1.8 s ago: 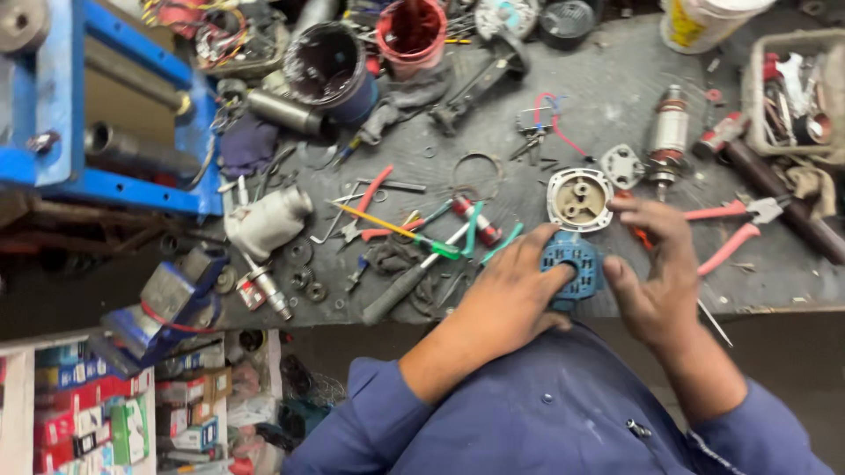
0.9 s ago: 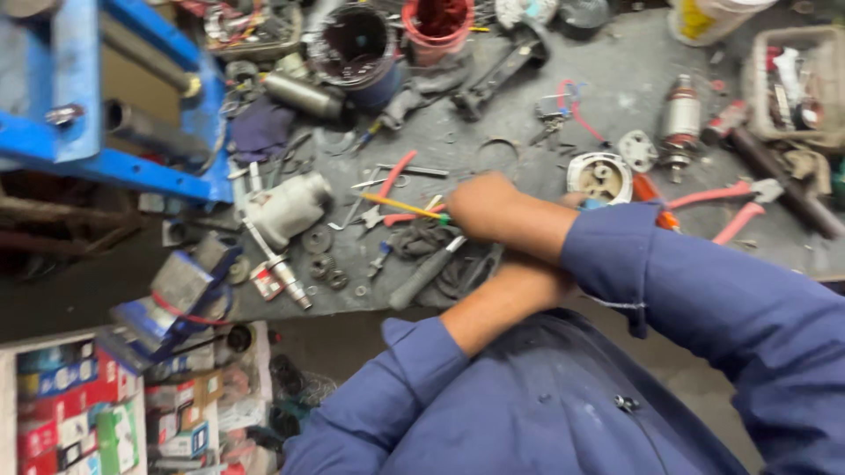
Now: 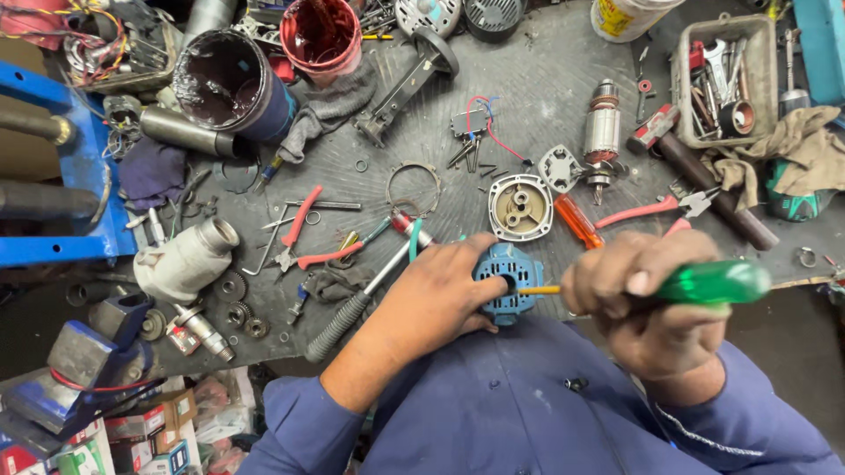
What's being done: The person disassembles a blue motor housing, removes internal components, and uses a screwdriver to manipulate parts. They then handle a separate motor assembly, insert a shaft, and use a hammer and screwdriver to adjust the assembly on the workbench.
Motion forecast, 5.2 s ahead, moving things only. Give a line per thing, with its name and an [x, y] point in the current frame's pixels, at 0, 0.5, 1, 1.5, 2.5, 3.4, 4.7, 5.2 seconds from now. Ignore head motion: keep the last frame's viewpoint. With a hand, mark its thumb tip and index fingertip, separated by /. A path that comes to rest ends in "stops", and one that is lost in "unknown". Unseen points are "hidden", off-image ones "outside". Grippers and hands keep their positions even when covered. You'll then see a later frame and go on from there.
green-handled screwdriver with yellow shaft: [647, 286] [558, 213] [489, 170] [498, 150] [595, 215] [681, 210] [589, 221] [544, 163]
blue motor housing: [510, 282] [509, 300] [498, 309] [503, 306] [506, 292] [508, 284] [502, 286] [505, 295]
left hand: [486, 331]/[500, 286] [482, 329]/[497, 299] [482, 339]/[500, 298] [484, 332]/[506, 291] [481, 324]/[490, 284] [494, 337]/[501, 296] [476, 333]/[489, 289] [480, 312]/[491, 296]
right hand: [722, 321]/[639, 284] [571, 247]/[539, 229] [476, 192]/[471, 196] [478, 169]/[472, 180] [594, 249]/[557, 199] [665, 225]/[643, 210] [602, 252]/[546, 224] [549, 200]/[502, 183]

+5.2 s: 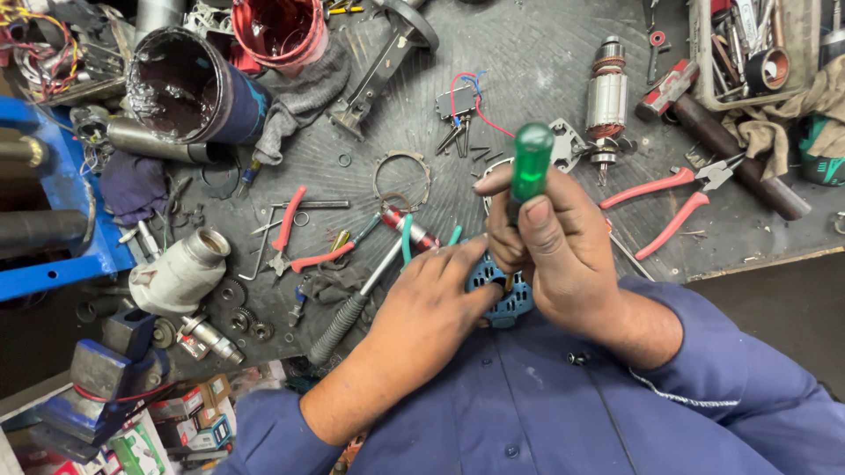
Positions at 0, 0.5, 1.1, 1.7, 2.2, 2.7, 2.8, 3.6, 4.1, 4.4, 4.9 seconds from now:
green-handled screwdriver with yellow shaft: [528, 174] [563, 169] [534, 166] [509, 174] [505, 178] [514, 182] [515, 183] [731, 134] [497, 147] stops
blue motor housing: [503, 290] [505, 284] [500, 291] [498, 293] [497, 295] [502, 303] [500, 301] [512, 277] [513, 276] [458, 286] [456, 329]
left hand: [478, 310]/[488, 293] [478, 309]/[487, 287] [479, 320]/[493, 282] [482, 325]/[499, 274] [477, 312]/[498, 276] [478, 307]/[493, 278] [478, 307]/[497, 272] [488, 299]/[491, 283] [537, 310]/[506, 228] [448, 328]/[412, 252] [412, 354]/[396, 334]
right hand: [538, 211]/[487, 186] [559, 214]/[509, 185] [522, 218]/[489, 205] [511, 225]/[478, 202] [509, 231]/[477, 203] [513, 233]/[482, 205] [514, 234]/[483, 204] [697, 206]/[661, 146] [566, 219]/[541, 183] [513, 320]/[546, 218] [467, 360]/[505, 280]

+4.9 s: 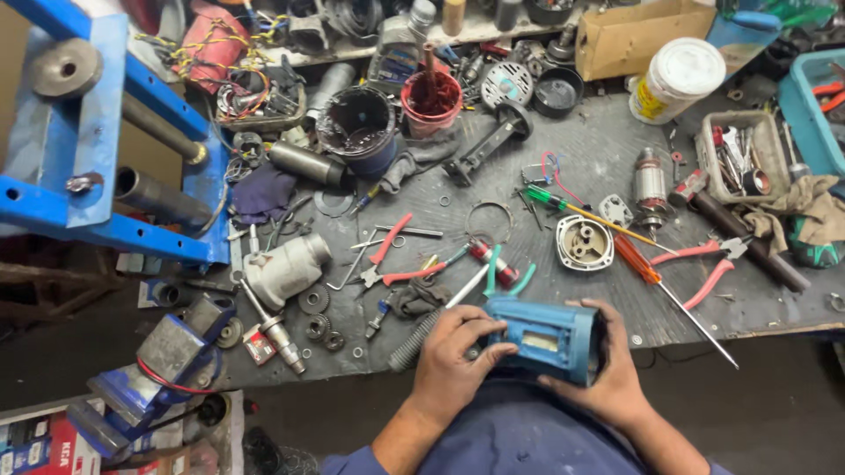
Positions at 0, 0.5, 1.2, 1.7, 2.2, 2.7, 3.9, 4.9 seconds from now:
blue motor housing: [544, 339] [533, 366] [573, 354] [575, 333] [573, 341] [581, 357] [609, 326] [589, 299]
left hand: [508, 352]/[497, 329] [483, 352]/[485, 331] [516, 338]/[513, 330] [521, 338]/[519, 328] [511, 324]/[508, 329] [527, 344]/[521, 326] [559, 315]/[557, 306] [474, 205]/[469, 204]
right hand: [542, 383]/[584, 303] [523, 399]/[572, 338] [565, 389]/[608, 321] [577, 379]/[616, 279] [589, 383]/[588, 297] [600, 406]/[594, 319] [617, 371]/[636, 283] [583, 345]/[619, 253]

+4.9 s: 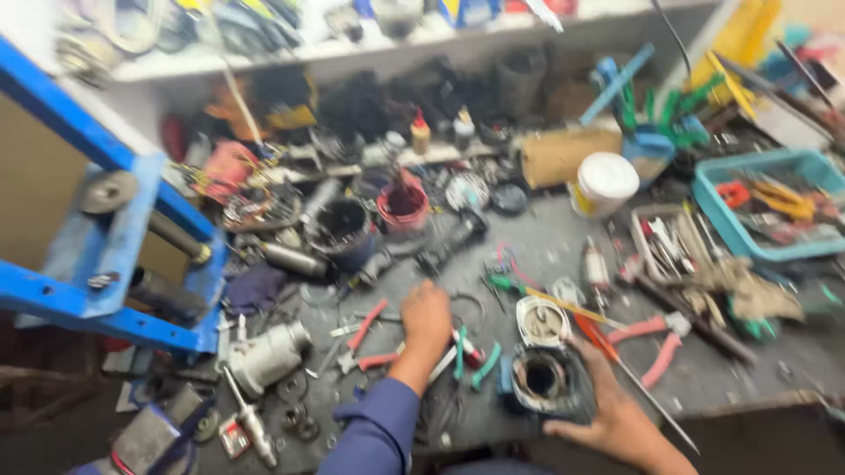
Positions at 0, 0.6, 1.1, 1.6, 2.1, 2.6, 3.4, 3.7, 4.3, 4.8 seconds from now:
large thin ring with tabs: [458, 314] [542, 378] [542, 379] [536, 380] stops
left hand: [444, 296]/[440, 295] [511, 402]/[514, 392] [524, 417]/[508, 349] [529, 413]/[511, 355] [526, 406]/[508, 357] [537, 414]/[505, 364] [522, 412]/[519, 360] [535, 417]/[525, 362] [531, 420]/[519, 370] [512, 381]/[499, 344]
right hand: [547, 427]/[567, 335] [572, 440]/[601, 383] [558, 428]/[565, 348] [550, 428]/[553, 348] [550, 427]/[552, 346] [564, 415]/[565, 344] [557, 424]/[557, 352] [564, 423]/[566, 355] [562, 420]/[560, 359] [572, 387]/[550, 345]

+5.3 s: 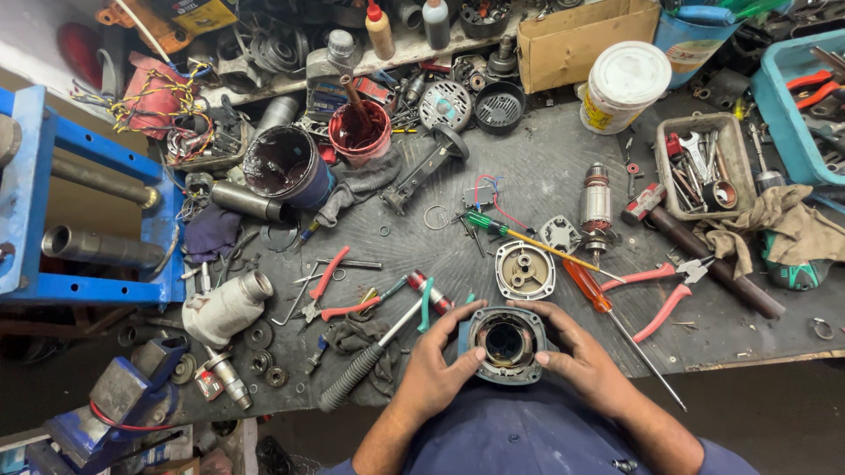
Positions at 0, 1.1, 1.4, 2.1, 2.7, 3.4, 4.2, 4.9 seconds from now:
large thin ring with tabs: [506, 342] [505, 344] [506, 344] [505, 344] [505, 343] [508, 337] [522, 330] [522, 331]
left hand: [484, 354]/[482, 305] [476, 355]/[485, 307] [475, 344]/[487, 303] [481, 341]/[489, 304] [491, 372]/[486, 306] [507, 390]/[465, 288] [472, 345]/[466, 340] [473, 357]/[464, 354]
right hand: [535, 360]/[517, 305] [523, 377]/[509, 308] [533, 348]/[512, 306] [531, 348]/[516, 308] [523, 375]/[520, 306] [496, 383]/[528, 290] [477, 354]/[540, 305] [470, 355]/[512, 295]

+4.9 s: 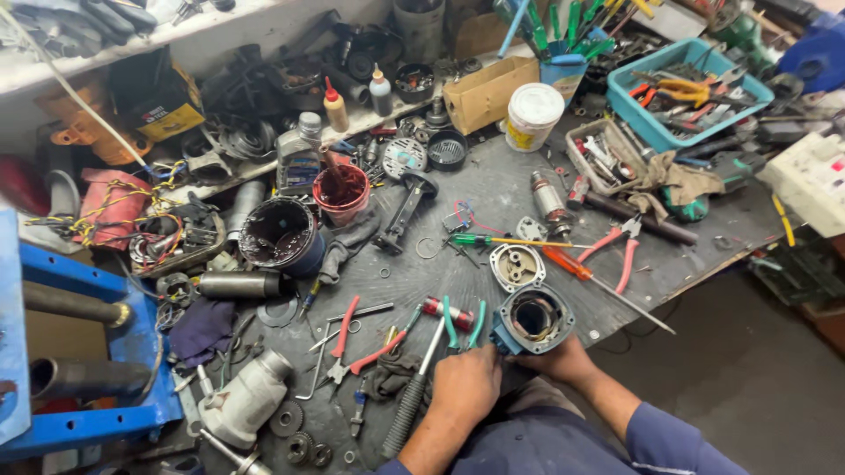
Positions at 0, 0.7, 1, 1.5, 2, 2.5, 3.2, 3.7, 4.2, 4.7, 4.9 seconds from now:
blue motor housing: [531, 321] [535, 320] [541, 320] [557, 349] [547, 313] [579, 267] [548, 269] stops
small grey end plate with cutouts: [531, 231] [531, 231] [531, 231] [531, 231] [531, 231] [531, 231] [528, 227] [553, 327] [533, 324] stops
left hand: [497, 362]/[488, 363] [488, 369]/[481, 368] [532, 370]/[489, 297] [499, 327]/[537, 353] [495, 342]/[494, 352] [557, 357]/[505, 282] [529, 372]/[463, 302] [577, 348]/[531, 290] [551, 340]/[522, 300] [528, 334]/[510, 283] [522, 341]/[480, 283]
right hand: [498, 357]/[514, 291] [500, 359]/[509, 297] [500, 356]/[507, 297] [542, 408]/[561, 323] [517, 357]/[532, 287] [544, 240]/[540, 202] [549, 228]/[542, 216] [557, 316]/[538, 308] [563, 331]/[537, 301] [564, 339]/[550, 315] [559, 348]/[548, 326]

